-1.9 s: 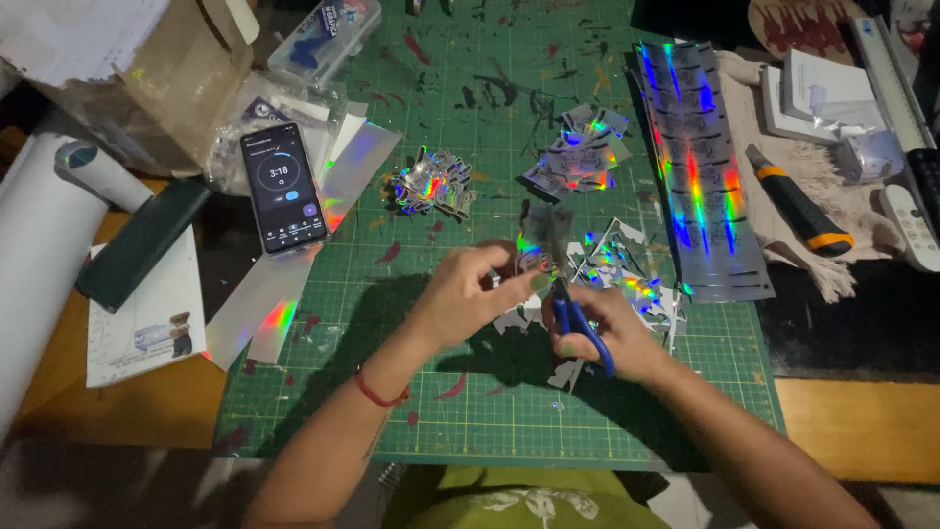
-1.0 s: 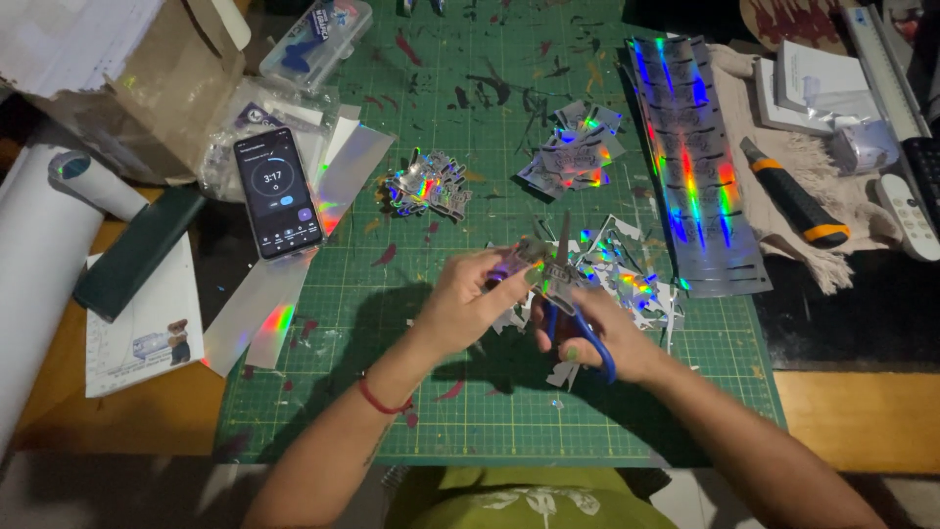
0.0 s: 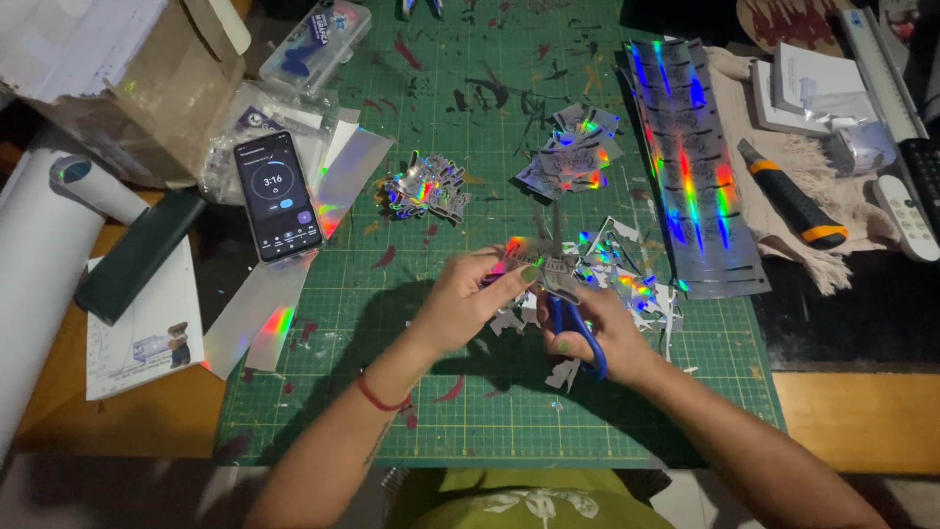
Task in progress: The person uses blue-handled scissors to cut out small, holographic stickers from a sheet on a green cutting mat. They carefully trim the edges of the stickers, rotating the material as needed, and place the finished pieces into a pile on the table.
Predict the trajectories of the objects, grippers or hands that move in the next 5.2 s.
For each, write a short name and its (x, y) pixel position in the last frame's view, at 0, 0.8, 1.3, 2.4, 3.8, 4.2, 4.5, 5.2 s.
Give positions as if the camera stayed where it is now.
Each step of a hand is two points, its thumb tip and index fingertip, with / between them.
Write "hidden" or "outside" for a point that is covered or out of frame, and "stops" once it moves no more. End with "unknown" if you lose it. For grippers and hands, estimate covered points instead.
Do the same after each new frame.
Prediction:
blue-handled scissors: (562, 297) (555, 295) (550, 299) (546, 307) (564, 300) (562, 296) (558, 296) (550, 298)
holographic sticker: (539, 267) (520, 260) (520, 263) (517, 255) (542, 275) (535, 273) (527, 267) (513, 256)
left hand: (537, 266)/(522, 303) (501, 252)/(490, 287) (515, 251)/(485, 294) (513, 247)/(492, 276) (544, 269)/(526, 312) (533, 271)/(520, 295) (520, 267)/(502, 290) (513, 246)/(492, 274)

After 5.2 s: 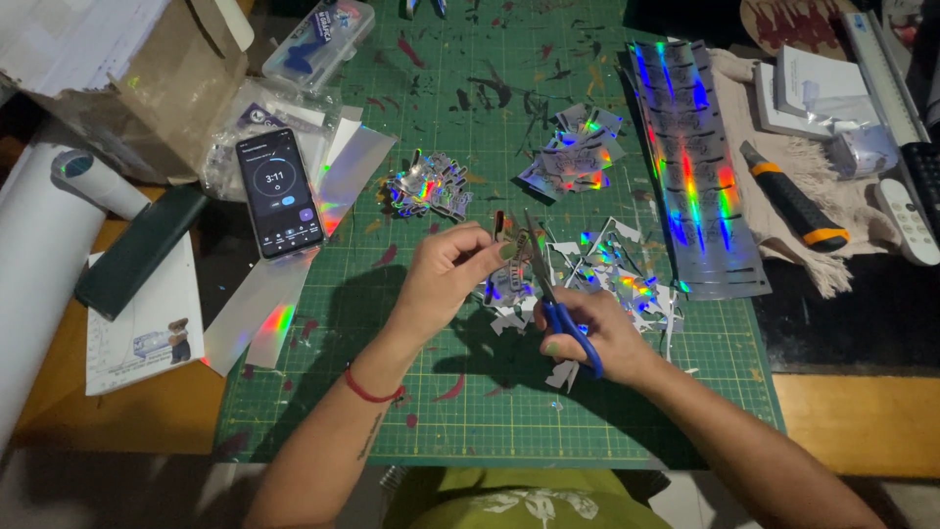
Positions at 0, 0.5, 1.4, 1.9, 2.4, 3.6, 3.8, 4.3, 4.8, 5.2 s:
holographic sticker: (514, 257) (522, 246) (518, 263) (514, 265) (532, 265) (540, 272) (542, 273) (542, 285) (541, 292) (560, 285)
left hand: (515, 247)/(493, 275) (508, 244)/(505, 260) (503, 256)/(501, 269) (503, 253)/(499, 261) (526, 275)/(518, 285) (535, 270)/(519, 296) (539, 274)/(523, 299) (522, 258)/(517, 268) (523, 262)/(522, 274) (534, 272)/(533, 285)
right hand: (544, 343)/(545, 331) (543, 339)/(541, 328) (538, 356)/(541, 339) (534, 359)/(541, 343) (542, 355)/(534, 336) (546, 348)/(542, 333) (543, 345)/(544, 332) (537, 348)/(542, 334) (535, 352)/(534, 344) (536, 337)/(526, 330)

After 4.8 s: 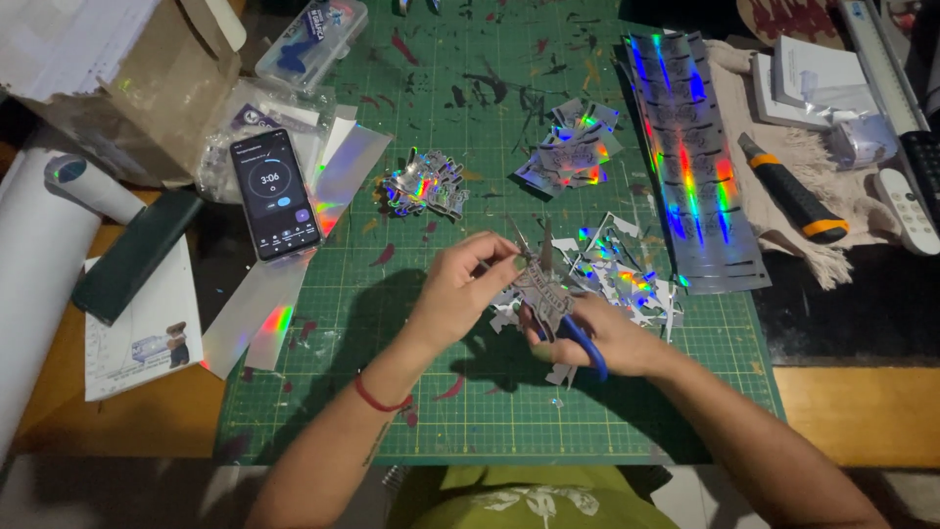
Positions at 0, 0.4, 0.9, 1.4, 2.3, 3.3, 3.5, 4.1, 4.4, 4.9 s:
holographic sticker: (540, 291) (560, 283) (565, 278) (562, 279) (560, 283) (533, 286) stops
left hand: (522, 261)/(521, 273) (533, 271)/(533, 284) (527, 274)/(534, 292) (529, 272)/(529, 282) (527, 269)/(531, 276) (502, 258)/(510, 259) (501, 257)/(508, 260) (500, 258)/(507, 262) (503, 259)/(505, 266) (508, 261)/(509, 269)
right hand: (535, 351)/(535, 343) (536, 337)/(526, 329) (529, 330)/(535, 342) (538, 335)/(546, 345) (535, 328)/(537, 348) (536, 332)/(560, 349) (535, 334)/(563, 349) (539, 332)/(548, 336) (537, 338)/(545, 332) (538, 335)/(531, 321)

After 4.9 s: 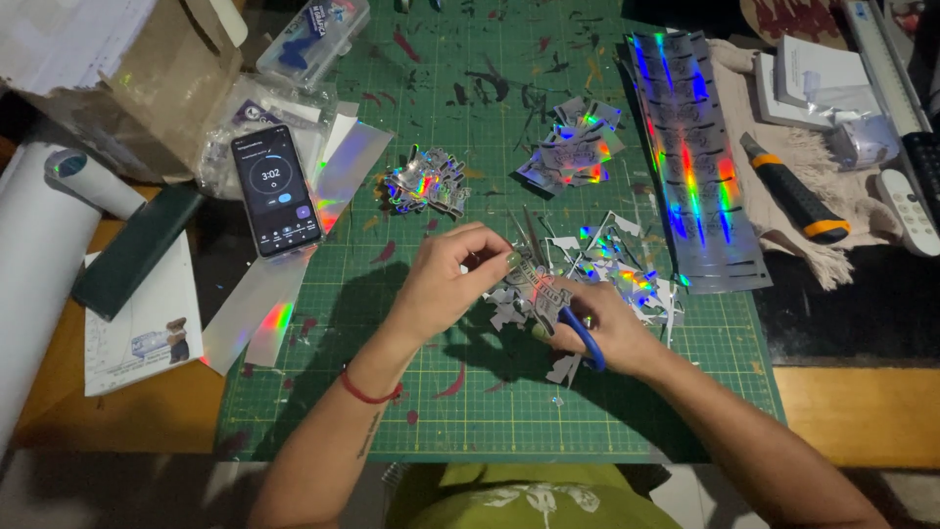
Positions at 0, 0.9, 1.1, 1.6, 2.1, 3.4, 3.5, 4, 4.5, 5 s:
blue-handled scissors: (555, 297) (558, 298) (558, 297) (556, 291) (558, 297) (548, 309) (548, 309) (549, 308) (549, 310) (571, 276)
holographic sticker: (538, 285) (539, 283) (538, 282) (533, 284) (522, 306) (511, 316) (511, 316) (508, 315) (509, 316) (496, 239)
left hand: (510, 256)/(511, 264) (511, 257)/(514, 263) (509, 258)/(512, 261) (503, 256)/(509, 258) (504, 276)/(508, 275) (502, 288)/(501, 291) (499, 286)/(500, 290) (497, 287)/(493, 288) (502, 283)/(495, 288) (469, 221)/(471, 221)
right hand: (539, 330)/(532, 317) (545, 329)/(540, 322) (546, 335)/(543, 330) (542, 326)/(545, 325) (547, 329)/(545, 324) (541, 350)/(545, 339) (542, 348)/(546, 339) (544, 347)/(556, 342) (540, 348)/(552, 341) (553, 310)/(551, 308)

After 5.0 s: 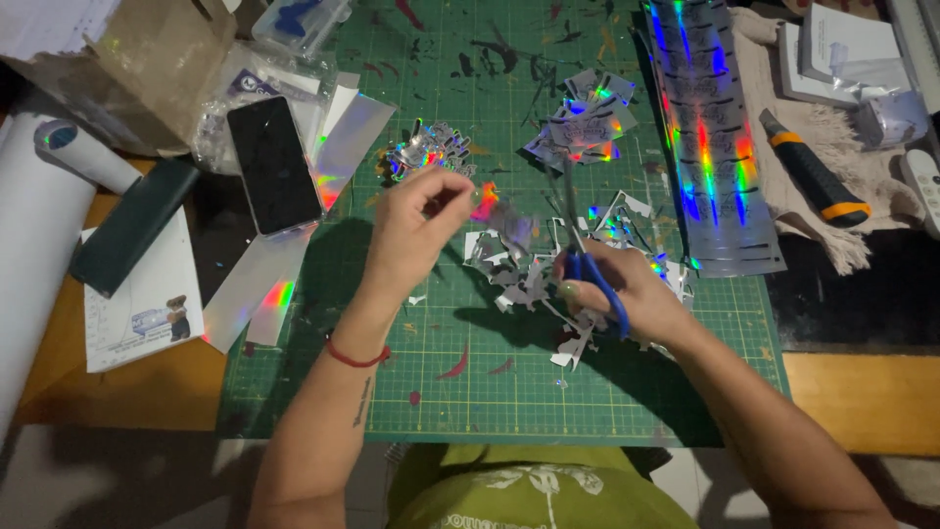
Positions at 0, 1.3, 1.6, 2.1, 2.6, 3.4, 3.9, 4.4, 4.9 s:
blue-handled scissors: (580, 257) (575, 257) (562, 282) (561, 285) (566, 279) (566, 277) (562, 275) (558, 279) (552, 288)
holographic sticker: hidden (518, 187) (535, 210) (538, 200) (556, 221) (553, 222) (549, 219) (546, 228) (542, 238)
left hand: (475, 198)/(477, 199) (492, 218)/(499, 230) (511, 227)/(527, 234) (503, 221)/(506, 252) (527, 236)/(524, 269) (532, 237)/(521, 277) (528, 233)/(520, 268) (525, 231)/(519, 259) (520, 228)/(518, 248)
right hand: (561, 292)/(558, 289) (553, 295)/(543, 278) (547, 327)/(529, 305) (547, 337)/(528, 302) (541, 331)/(540, 301) (539, 325)/(541, 302) (543, 325)/(543, 305) (546, 328)/(547, 313) (541, 338)/(547, 321)

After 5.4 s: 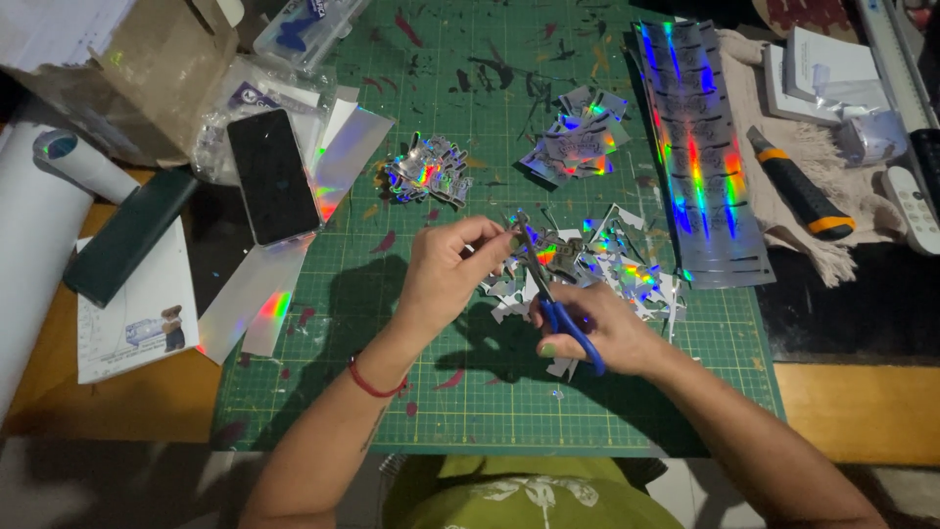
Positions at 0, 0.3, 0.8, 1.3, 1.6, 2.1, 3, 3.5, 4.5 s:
blue-handled scissors: (546, 297) (551, 292) (562, 286) stops
holographic sticker: (538, 247) (546, 243) (554, 242) (556, 237) (559, 235) (552, 235) (547, 258) stops
left hand: (517, 238)/(512, 259) (523, 243)/(517, 264) (535, 256)/(524, 281) (531, 254)/(523, 278) (537, 257)/(527, 283) (537, 254)/(526, 281) (552, 260)/(550, 271) (549, 269)/(540, 302) (541, 270)/(529, 294)
right hand: (535, 348)/(539, 331) (538, 345)/(537, 328) (554, 349)/(529, 321) (553, 349)/(534, 324) (547, 342)/(535, 319) (545, 336)/(544, 314) (556, 351)/(545, 345) (552, 352)/(547, 343) (544, 340)/(544, 335)

